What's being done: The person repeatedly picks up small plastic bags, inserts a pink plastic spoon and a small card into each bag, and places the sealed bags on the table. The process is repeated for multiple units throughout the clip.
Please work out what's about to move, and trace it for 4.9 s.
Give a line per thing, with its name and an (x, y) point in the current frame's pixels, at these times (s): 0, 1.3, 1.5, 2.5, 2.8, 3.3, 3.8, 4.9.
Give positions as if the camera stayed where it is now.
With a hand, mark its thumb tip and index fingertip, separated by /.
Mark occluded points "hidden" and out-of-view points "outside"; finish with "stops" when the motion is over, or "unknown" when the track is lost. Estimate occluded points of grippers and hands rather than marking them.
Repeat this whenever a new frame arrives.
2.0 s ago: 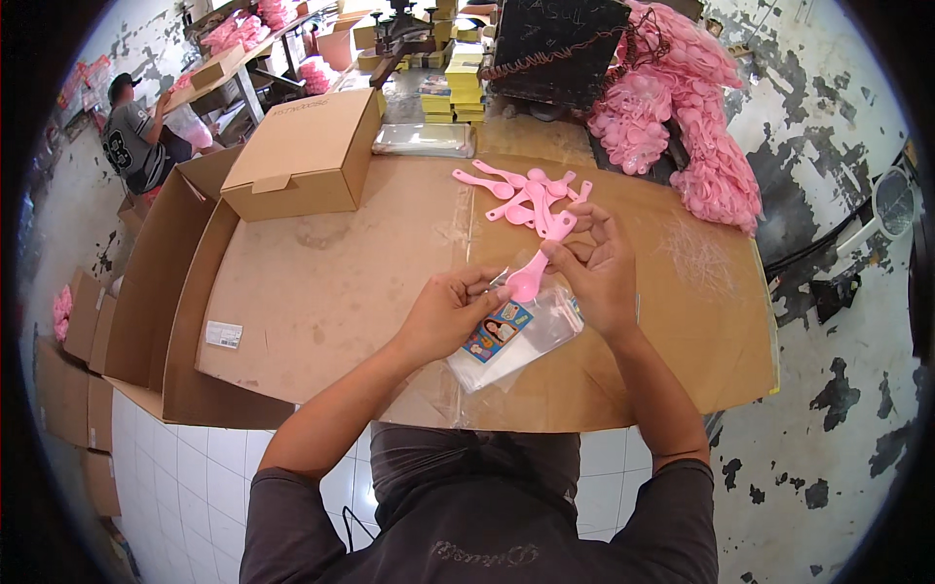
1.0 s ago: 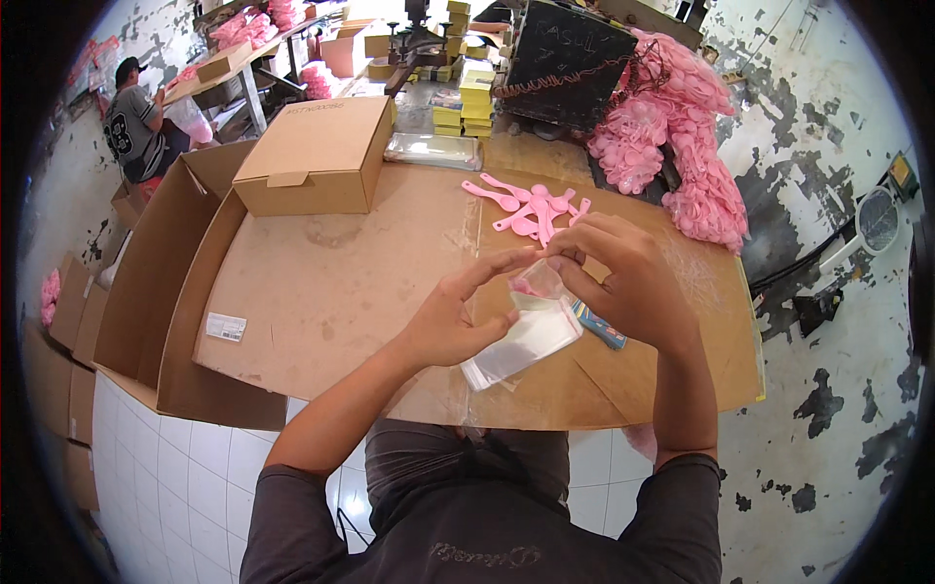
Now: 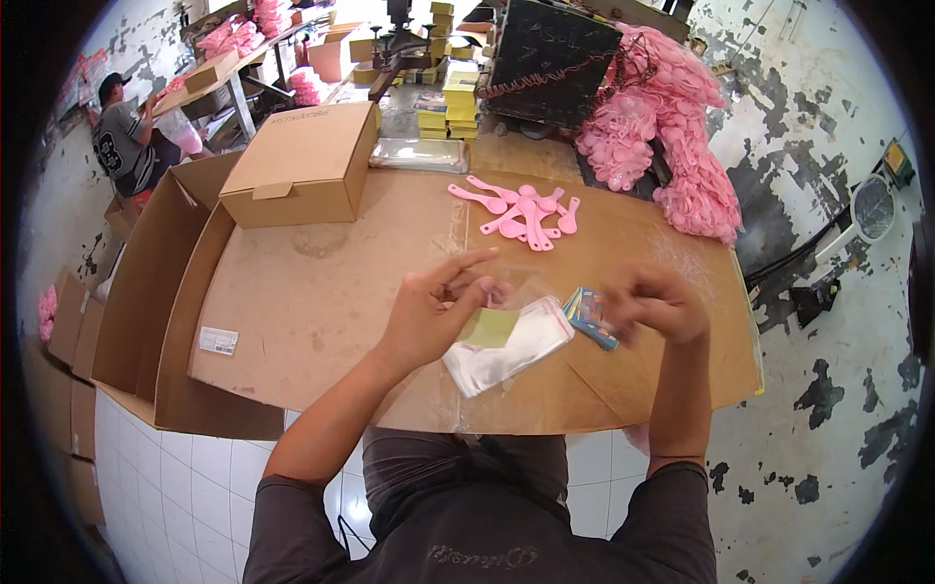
pink plastic spoon: (494, 293) (497, 297) (496, 294) (495, 290) (488, 280) (366, 240) hidden hidden
blue picture card with yellow back: (491, 327) (504, 327) (503, 324) (507, 330) (503, 318) (413, 278) hidden hidden
clear plastic bag: (495, 314) (504, 320) (503, 319) (507, 324) (505, 313) (406, 270) hidden hidden
blue picture card with yellow back: hidden hidden hidden hidden hidden hidden (596, 317) (566, 282)
left hand: (490, 288)/(497, 252) (494, 291)/(498, 276) (489, 292)/(496, 281) (488, 290)/(497, 280) (481, 284)/(490, 269) (354, 264)/(361, 248) (432, 270)/(434, 253) (513, 308)/(511, 277)
right hand: (626, 295)/(630, 298) (524, 294)/(515, 282) (527, 291)/(518, 283) (529, 293)/(521, 282) (526, 301)/(518, 267) (542, 284)/(533, 260) (588, 292)/(588, 271) (579, 281)/(575, 265)

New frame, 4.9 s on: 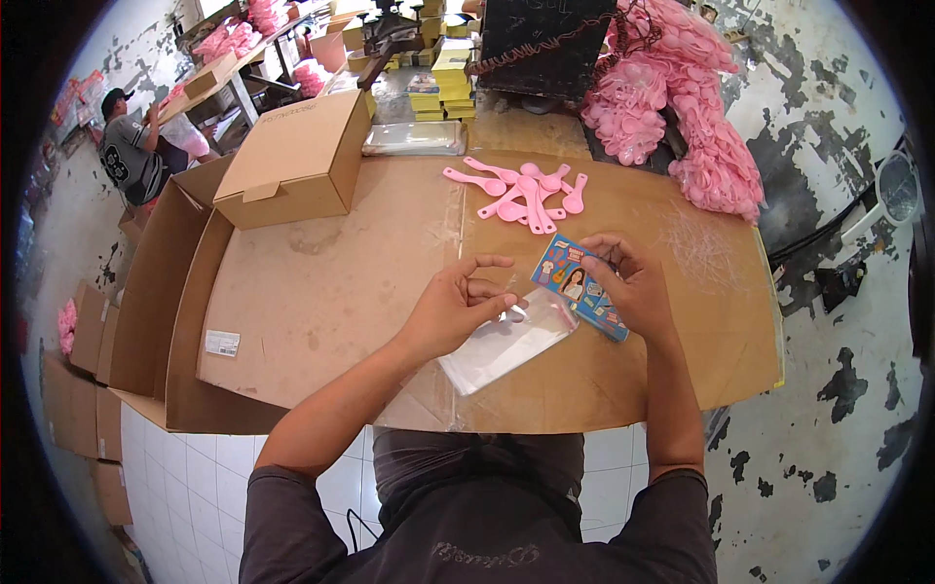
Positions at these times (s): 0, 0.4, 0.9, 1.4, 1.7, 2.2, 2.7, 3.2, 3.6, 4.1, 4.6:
pink plastic spoon: (576, 196) (576, 196) (576, 196) (576, 196) (572, 204) (561, 270) (559, 289) (515, 336) (513, 340) (521, 281) (493, 298)
blue picture card with yellow back: (567, 270) (537, 307) (537, 299) (501, 307) (497, 313) (502, 309) (498, 318) (508, 340) (512, 343) (524, 299) (490, 338)
clear plastic bag: (500, 324) (513, 328) (524, 310) (506, 300) (500, 309) (505, 306) (502, 317) (511, 339) (512, 344) (521, 296) (487, 333)
left hand: (511, 299)/(509, 265) (516, 318)/(522, 276) (514, 309)/(519, 268) (505, 293)/(508, 263) (504, 291)/(510, 268) (506, 290)/(512, 263) (509, 296)/(516, 277) (517, 313)/(531, 295) (512, 311)/(530, 287) (506, 299)/(517, 253) (498, 282)/(515, 278)
right hand: (582, 267)/(577, 250) (558, 294)/(544, 280) (553, 282)/(546, 256) (569, 230)/(558, 216) (588, 211)/(577, 195) (573, 277)/(563, 258) (575, 290)/(567, 275) (531, 297)/(497, 269) (538, 310)/(528, 301) (539, 271)/(545, 260) (514, 280)/(520, 268)

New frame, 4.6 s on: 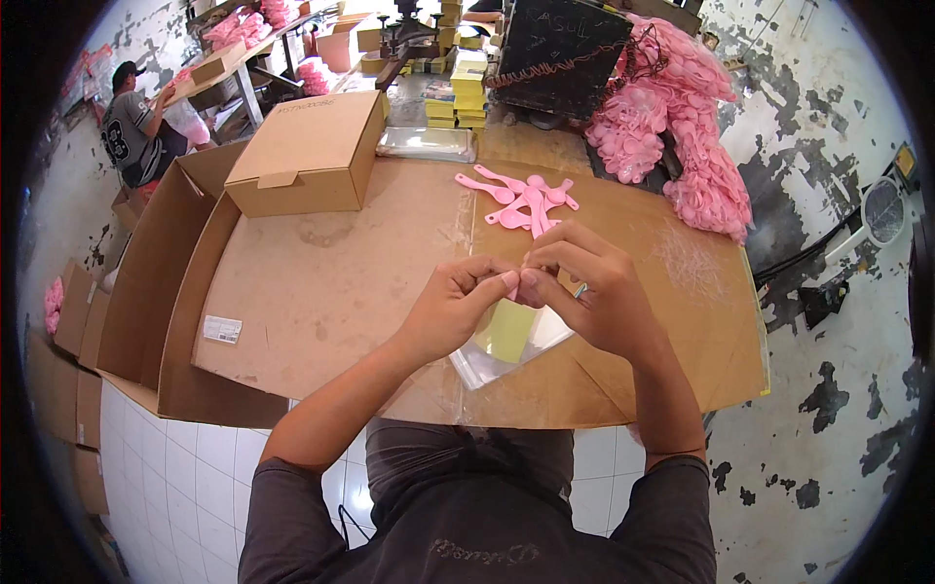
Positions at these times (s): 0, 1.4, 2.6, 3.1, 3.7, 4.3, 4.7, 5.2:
pink plastic spoon: (514, 292) hidden (492, 339) (487, 344) (494, 347) (496, 347) (496, 350) (517, 358)
blue picture card with yellow back: (508, 330) (515, 328) (494, 303) (486, 308) (494, 314) (496, 311) (497, 312) (514, 322)
clear plastic bag: (508, 324) (515, 325) (494, 297) (487, 302) (495, 306) (498, 302) (497, 305) (515, 311)
left hand: (515, 280)/(528, 277) (512, 295)/(519, 255) (479, 260)/(488, 232) (476, 265)/(484, 239) (482, 270)/(490, 243) (478, 267)/(486, 241) (479, 267)/(487, 244) (501, 284)/(507, 272)
right hand: (533, 277)/(539, 266) (533, 267)/(530, 245) (702, 245)/(701, 225) (703, 235)/(695, 233) (713, 256)/(717, 253) (716, 247)/(714, 239) (611, 273)/(605, 254) (531, 296)/(522, 281)

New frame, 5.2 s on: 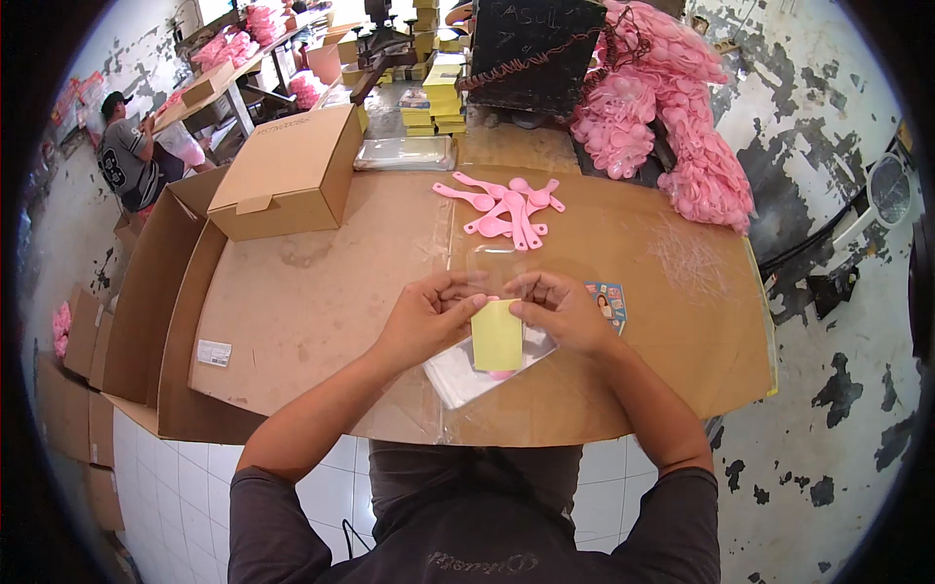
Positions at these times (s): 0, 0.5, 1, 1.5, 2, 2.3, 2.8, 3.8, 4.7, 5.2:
pink plastic spoon: (498, 374) (501, 375) (500, 375) (500, 360) (493, 349) (491, 346) (485, 344) hidden hidden hidden
blue picture card with yellow back: (497, 336) (496, 339) (497, 337) (494, 322) (494, 309) (491, 305) (487, 302) (156, 207) hidden hidden
clear plastic bag: (497, 324) (496, 339) (497, 340) (494, 325) (494, 312) (491, 308) (487, 305) (156, 208) hidden hidden
blue picture card with yellow back: (606, 304) (606, 304) (606, 304) (606, 304) (606, 304) (606, 304) (606, 304) (606, 304) (603, 302) (532, 372)
left hand: (479, 297)/(487, 283) (473, 305)/(484, 298) (472, 308)/(482, 300) (473, 311)/(478, 284) (474, 308)/(476, 285) (468, 308)/(466, 284) (466, 304)/(465, 280) (158, 222)/(168, 211) (493, 322)/(488, 316) (477, 314)/(474, 312)
right hand: (512, 308)/(504, 292) (516, 306)/(509, 301) (522, 306)/(512, 307) (511, 321)/(508, 277) (609, 182)/(599, 189) (652, 194)/(644, 211) (745, 217)/(730, 220) (642, 302)/(639, 286) (624, 300)/(620, 282) (544, 358)/(535, 349)

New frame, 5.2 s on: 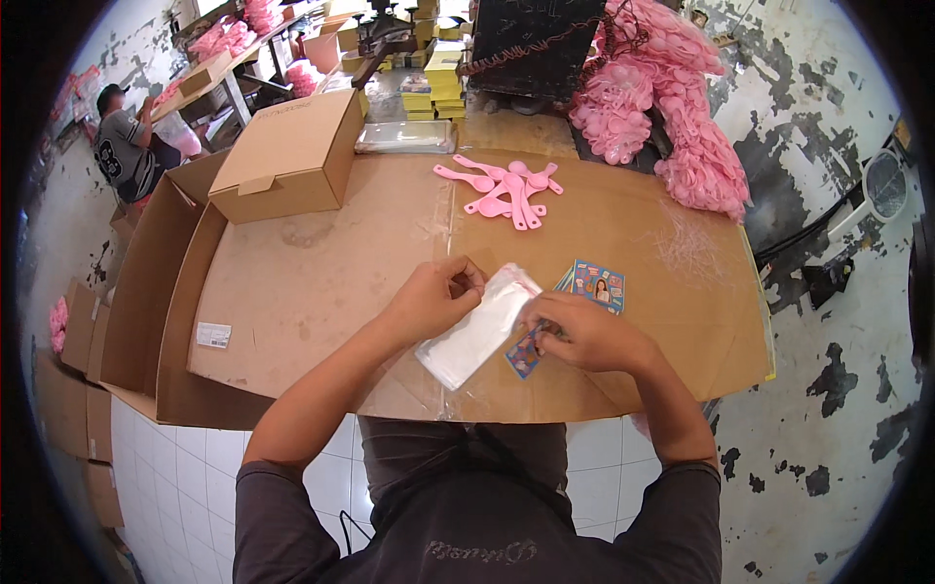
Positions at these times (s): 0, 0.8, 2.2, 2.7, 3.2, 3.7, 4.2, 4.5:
pink plastic spoon: hidden (513, 206) (513, 206) (517, 227) (515, 240) (517, 287) (464, 345) (489, 283)
blue picture card with yellow back: (530, 349) (506, 263) (471, 304) (473, 305) (467, 294) (475, 326) (474, 354) (509, 281)
clear plastic bag: (478, 324) (436, 287) (479, 292) (480, 294) (473, 288) (484, 314) (477, 342) (505, 275)
stack of clear plastic bags: (476, 327) (407, 324) stops
left hand: (475, 293)/(471, 291) (437, 259)/(453, 250) (472, 267)/(482, 260) (478, 277)/(488, 273) (471, 271)/(477, 258) (486, 298)/(493, 282) (489, 313)/(512, 294) (482, 296)/(497, 261)
right hand: (542, 336)/(532, 327) (518, 264)/(519, 240) (515, 217)/(526, 201) (545, 231)/(543, 217) (537, 254)/(531, 237) (543, 281)/(521, 264) (522, 312)/(497, 294) (528, 264)/(523, 249)

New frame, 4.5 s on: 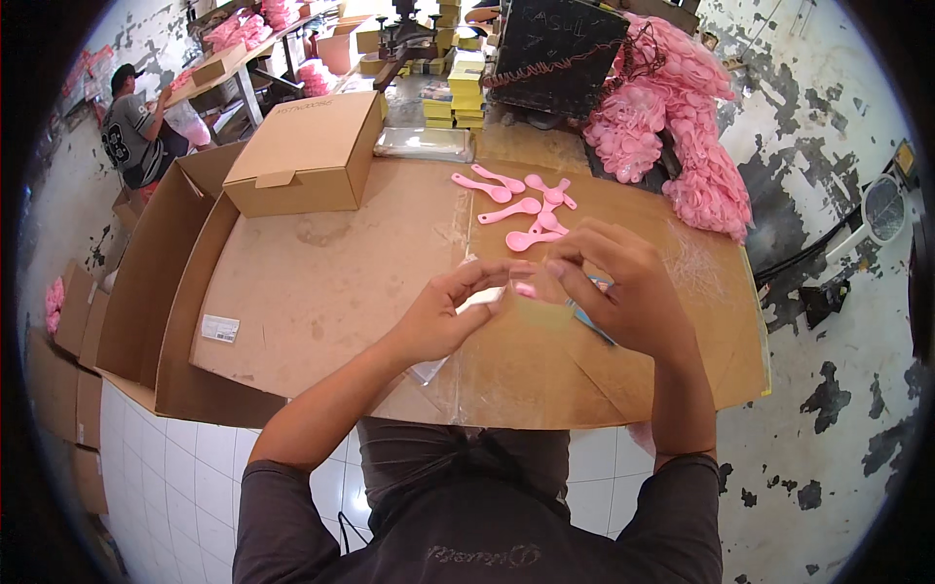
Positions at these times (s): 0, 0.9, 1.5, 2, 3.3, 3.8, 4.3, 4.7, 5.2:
pink plastic spoon: (526, 291) (512, 331) (505, 349) (519, 345) (515, 353) (517, 346) (211, 138) hidden hidden
blue picture card with yellow back: (538, 291) (518, 346) (504, 315) (520, 312) (517, 316) (515, 306) (198, 176) hidden hidden
clear plastic bag: (532, 285) (521, 339) (505, 308) (520, 308) (517, 318) (515, 309) (199, 171) hidden hidden
blue picture card with yellow back: (623, 303) (623, 303) (623, 303) (623, 303) (623, 303) (623, 303) (623, 303) (610, 303) (590, 280)
left hand: (507, 304)/(522, 270) (530, 305)/(532, 269) (499, 269)/(501, 243) (510, 268)/(513, 243) (496, 290)/(504, 278) (493, 296)/(494, 264) (244, 223)/(252, 195) (472, 289)/(460, 262) (456, 284)/(451, 276)
right hand: (558, 275)/(555, 261) (562, 257)/(569, 248) (725, 261)/(719, 241) (537, 298)/(529, 270) (544, 298)/(542, 280) (535, 313)/(528, 267) (574, 279)/(571, 256) (611, 298)/(612, 282) (589, 289)/(588, 282)

